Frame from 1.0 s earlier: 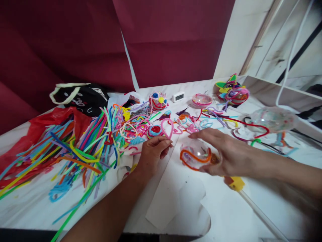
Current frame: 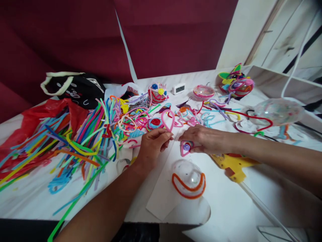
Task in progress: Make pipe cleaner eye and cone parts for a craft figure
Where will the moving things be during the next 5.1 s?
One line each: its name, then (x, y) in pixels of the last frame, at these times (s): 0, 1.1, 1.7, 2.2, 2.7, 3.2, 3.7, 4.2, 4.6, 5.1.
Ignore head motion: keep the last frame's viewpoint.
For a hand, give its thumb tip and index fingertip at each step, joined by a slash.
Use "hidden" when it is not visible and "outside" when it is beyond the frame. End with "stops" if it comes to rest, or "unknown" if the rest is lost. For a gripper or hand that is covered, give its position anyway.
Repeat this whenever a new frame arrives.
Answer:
pink pipe cleaner eye with purple bead: (186, 147) (192, 165) (196, 168) stops
pink pipe cleaner with looped end: (168, 120) (167, 119) (168, 120) (170, 121) (175, 124) (180, 128) stops
left hand: (171, 134)/(172, 136) (170, 133)/(171, 135) (171, 134)/(172, 136) (173, 135)/(173, 137) (176, 139)/(178, 143) (180, 144)/(181, 148) (182, 145)/(182, 150) (181, 146)/(183, 150) (179, 143)/(183, 149) (182, 141)/(184, 148)
right hand: (191, 151)/(177, 143) (192, 161)/(185, 160) (199, 160)/(191, 165) (201, 160)/(191, 162) (187, 140)/(184, 135) (177, 137)/(182, 139) stops

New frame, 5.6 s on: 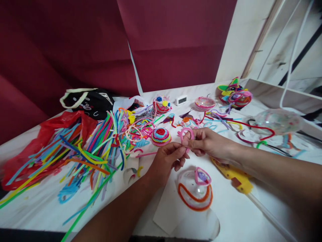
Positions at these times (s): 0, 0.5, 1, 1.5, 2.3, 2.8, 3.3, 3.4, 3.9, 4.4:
pink pipe cleaner with looped end: (187, 138) (186, 138) (188, 141) (197, 140) (219, 132) (217, 134) (216, 135) (216, 135) (210, 134) (206, 136)
left hand: (186, 148)/(186, 153) (183, 145)/(183, 152) (181, 147)/(182, 149) (198, 151)/(190, 148) (222, 145)/(215, 144) (219, 145)/(212, 144) (218, 144)/(211, 145) (217, 145)/(210, 145) (213, 143)/(206, 143) (211, 142)/(207, 144)
right hand: (183, 145)/(189, 148) (183, 148)/(188, 149) (189, 154)/(188, 152) (202, 149)/(203, 147) (225, 140)/(222, 137) (224, 142)/(221, 138) (221, 141)/(219, 139) (221, 141)/(219, 139) (212, 151)/(218, 149) (212, 146)/(216, 154)

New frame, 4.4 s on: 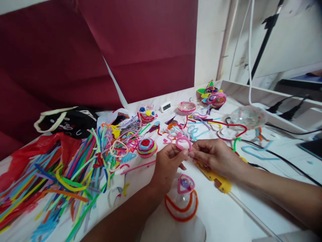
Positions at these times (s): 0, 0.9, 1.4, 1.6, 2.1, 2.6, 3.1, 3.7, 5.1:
pink pipe cleaner with looped end: (184, 145) (185, 154) (182, 156) (183, 157) (183, 156) (185, 160) (186, 159) (182, 157) (178, 154)
left hand: (188, 150)/(186, 152) (191, 158)/(190, 147) (189, 157)/(188, 158) (190, 157)/(189, 159) (188, 156)/(191, 157) (186, 159)/(189, 160) (185, 160)/(188, 162) (185, 158)/(187, 158) (187, 155)/(186, 156)
right hand: (190, 154)/(195, 161) (194, 161)/(198, 166) (195, 159)/(193, 163) (193, 157)/(192, 161) (194, 156)/(194, 148) (195, 157)/(195, 145) (193, 158)/(194, 144) (192, 158)/(192, 143) (202, 150)/(196, 149)

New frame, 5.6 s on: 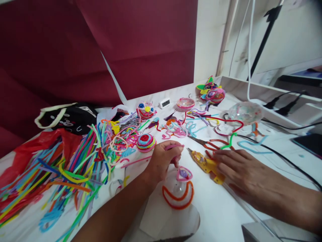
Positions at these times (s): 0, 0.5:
right hand: (227, 175)/(214, 171) (221, 163)/(211, 161)

